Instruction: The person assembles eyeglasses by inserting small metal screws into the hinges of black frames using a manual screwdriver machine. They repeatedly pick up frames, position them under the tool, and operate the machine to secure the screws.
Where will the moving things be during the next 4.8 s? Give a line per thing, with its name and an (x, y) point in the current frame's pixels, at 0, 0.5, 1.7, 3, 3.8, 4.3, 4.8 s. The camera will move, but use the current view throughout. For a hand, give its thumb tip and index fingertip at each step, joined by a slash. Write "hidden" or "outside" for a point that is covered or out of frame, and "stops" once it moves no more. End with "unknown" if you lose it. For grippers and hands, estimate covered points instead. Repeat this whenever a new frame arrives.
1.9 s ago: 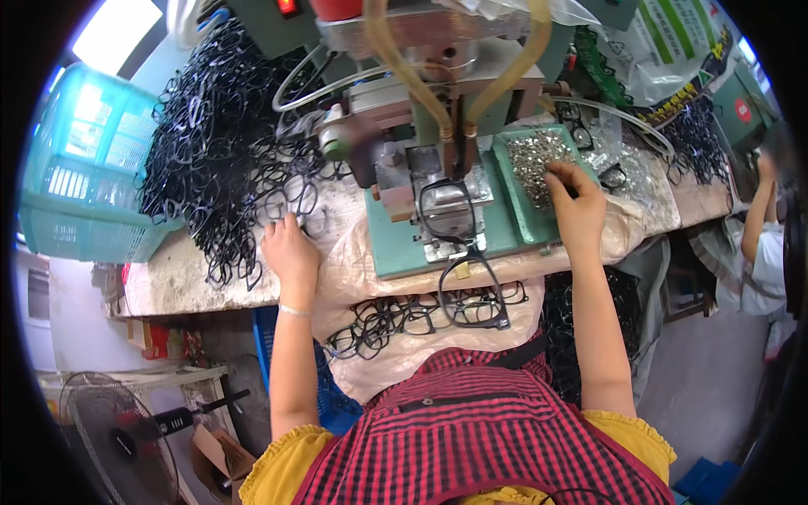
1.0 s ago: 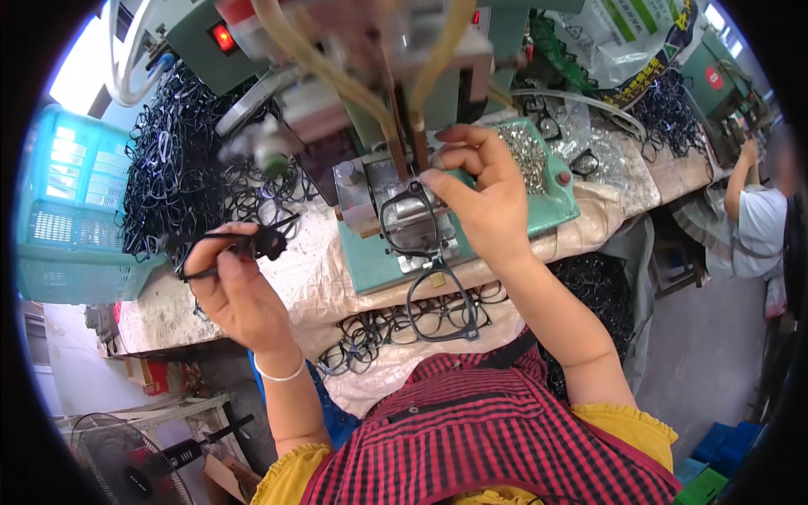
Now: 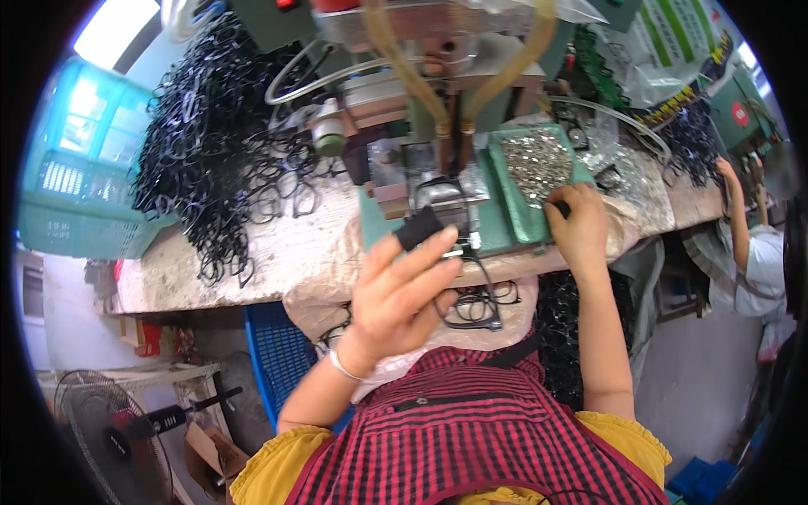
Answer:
black eyeglass frame: hidden hidden (230, 155) (439, 257) (439, 257) hidden hidden
black eyeglass frame: hidden hidden hidden hidden (230, 243) (374, 307) (250, 140)
left hand: (448, 288)/(457, 262) (311, 173)/(295, 177) (257, 162)/(269, 142) (316, 186)/(312, 166) (221, 243)/(229, 233) (386, 319)/(388, 311) (267, 152)/(269, 125)
right hand: (553, 207)/(557, 202) (567, 172)/(567, 163) (455, 175)/(475, 123) (545, 237)/(567, 208) (558, 215)/(557, 209) (557, 201)/(562, 193) (454, 174)/(467, 152)

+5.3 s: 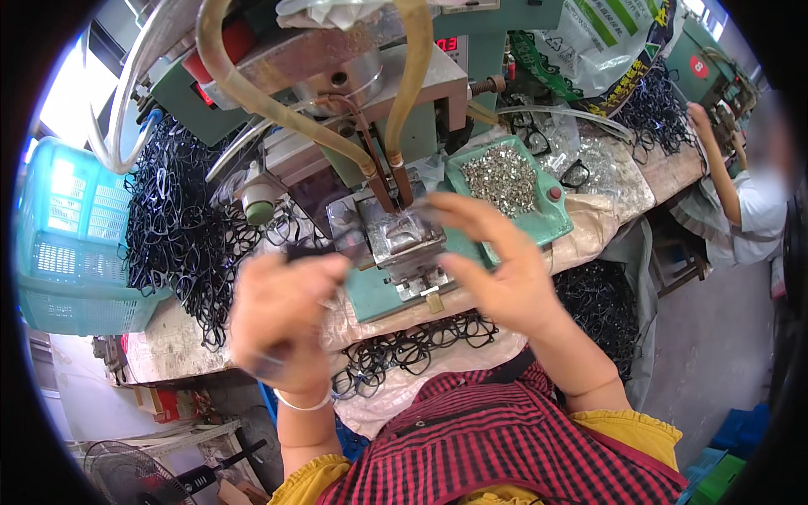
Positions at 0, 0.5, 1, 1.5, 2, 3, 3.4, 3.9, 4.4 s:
black eyeglass frame: (297, 284) (420, 292) (419, 299) (419, 299) (419, 299) hidden hidden hidden hidden
black eyeglass frame: hidden hidden (244, 290) (277, 280) (237, 273) (419, 294) stops
left hand: (318, 303)/(325, 292) (427, 311)/(432, 298) (321, 348)/(312, 333) (278, 287)/(273, 278) (234, 261)/(230, 260) (423, 262)/(445, 286) (357, 347)/(349, 324) (316, 258)/(297, 246) (263, 269)/(262, 275)
right hand: (449, 255)/(451, 199) (516, 183)/(519, 178) (514, 176)/(513, 169) (550, 207)/(551, 197) (425, 205)/(433, 184) (504, 187)/(509, 177) (544, 180)/(542, 174) (509, 178)/(506, 170) (445, 201)/(444, 176)

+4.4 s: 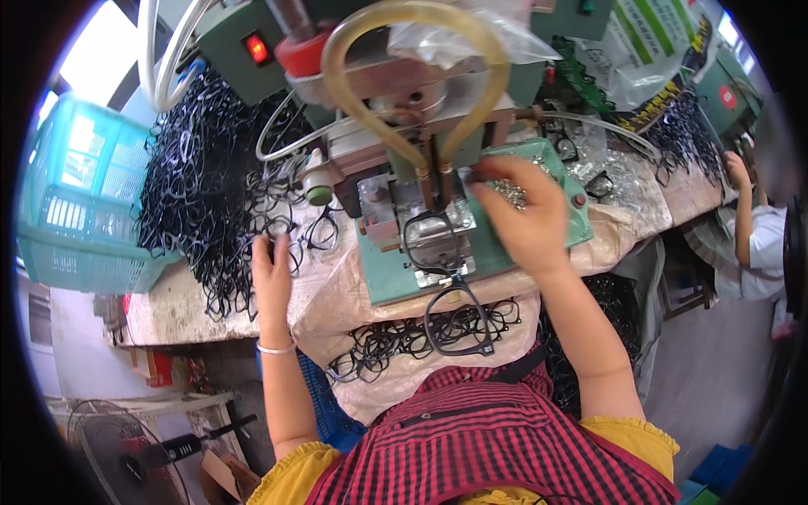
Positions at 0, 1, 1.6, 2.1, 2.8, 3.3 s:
black eyeglass frame: (278, 246) (448, 278) (448, 282) (448, 282) (448, 282) hidden
left hand: (282, 240)/(281, 246) (442, 247)/(473, 282) (254, 396)/(300, 236) (430, 468)/(379, 272) (289, 213)/(294, 207) (262, 218)/(221, 157)
right hand: (480, 193)/(481, 169) (538, 189)/(544, 184) (465, 269)/(470, 246) (421, 313)/(425, 297) (518, 198)/(513, 188) (444, 204)/(462, 166)

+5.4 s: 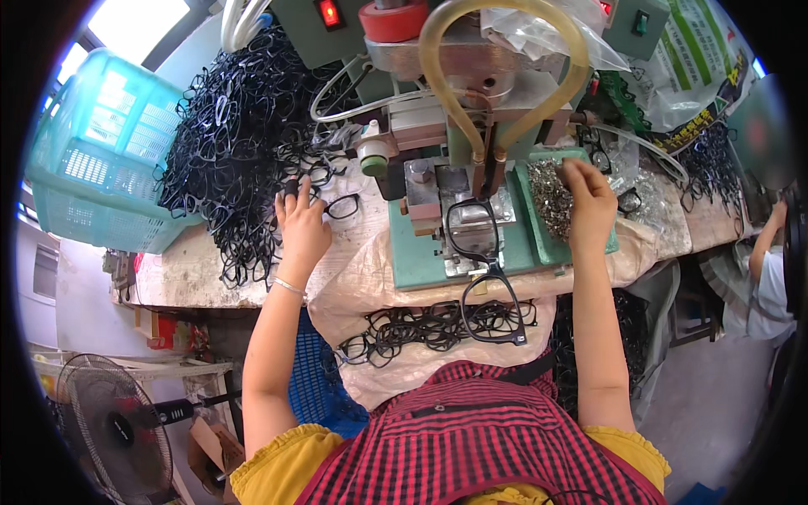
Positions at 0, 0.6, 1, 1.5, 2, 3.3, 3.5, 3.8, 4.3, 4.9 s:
black eyeglass frame: hidden (304, 206) (300, 248) (270, 221) (274, 227) (281, 183) (276, 174) (419, 318) (297, 175) (290, 177)
left hand: (322, 223)/(319, 209) (318, 205)/(323, 205) (284, 227)/(315, 227) (269, 187)/(299, 157) (252, 199)/(283, 170) (270, 147)/(299, 127) (262, 134)/(290, 119) (435, 269)/(446, 276) (282, 133)/(311, 122) (272, 138)/(306, 126)
right hand: (569, 169)/(568, 161) (500, 191)/(507, 165) (484, 195)/(499, 151) (480, 198)/(502, 146) (521, 145)/(522, 135) (477, 197)/(502, 154) (477, 195)/(503, 149) (528, 207)/(527, 175) (480, 197)/(488, 183) (512, 148)/(512, 143)

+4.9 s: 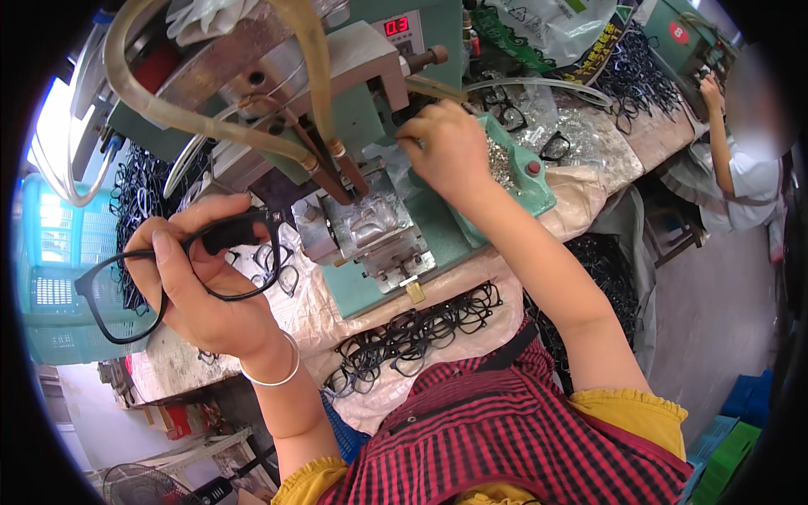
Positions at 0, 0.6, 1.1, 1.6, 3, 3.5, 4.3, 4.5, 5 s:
black eyeglass frame: (179, 268) (182, 268) (183, 271) (180, 267) (401, 283) (401, 283) (401, 283) hidden hidden
black eyeglass frame: hidden hidden hidden hidden (222, 303) (264, 269) (181, 286) (191, 293) (404, 277)
left hand: (151, 243)/(175, 218) (154, 242)/(174, 215) (151, 244)/(174, 215) (152, 240)/(175, 210) outside (266, 261)/(259, 266) (173, 299)/(182, 263) (190, 299)/(202, 263) (407, 298)/(402, 283)
right hand: (408, 141)/(408, 136) (458, 164)/(458, 156) (397, 206)/(404, 194) (367, 210)/(389, 175) (471, 149)/(470, 142) (471, 195)/(470, 183) (368, 208)/(376, 160) (388, 223)/(382, 170) (448, 155)/(449, 151)

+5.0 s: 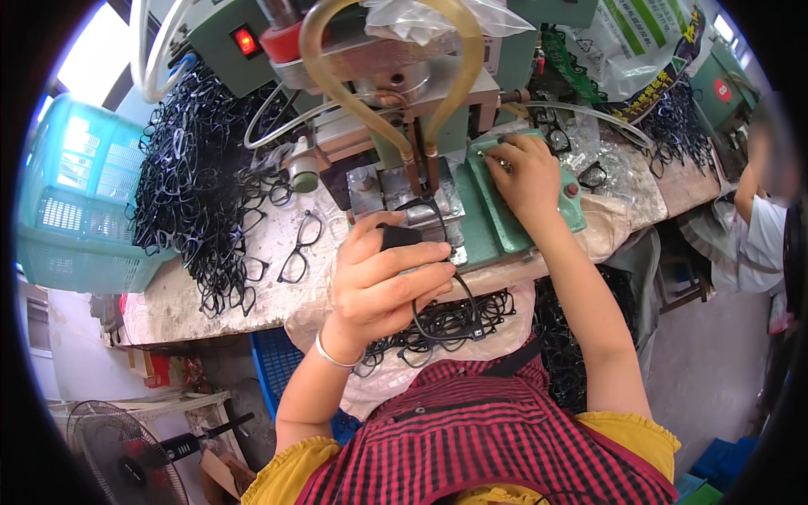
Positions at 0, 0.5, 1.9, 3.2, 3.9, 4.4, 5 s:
black eyeglass frame: (432, 269) (462, 269) (462, 269) hidden hidden hidden hidden
black eyeglass frame: hidden hidden (231, 197) (439, 267) (439, 267) (439, 267) hidden
black eyeglass frame: hidden hidden hidden (292, 217) (302, 249) (293, 248) (439, 263)
left hand: (446, 283)/(446, 268) (256, 238)/(255, 223) (234, 206)/(243, 178) (323, 223)/(310, 223) (287, 234)/(307, 246) (353, 225)/(333, 241) (483, 328)/(457, 312)
right hand: (496, 162)/(498, 159) (541, 164)/(540, 158) (434, 204)/(450, 153) (540, 192)/(541, 185) (450, 184)/(464, 148) (440, 207)/(448, 153) (497, 167)/(503, 156)

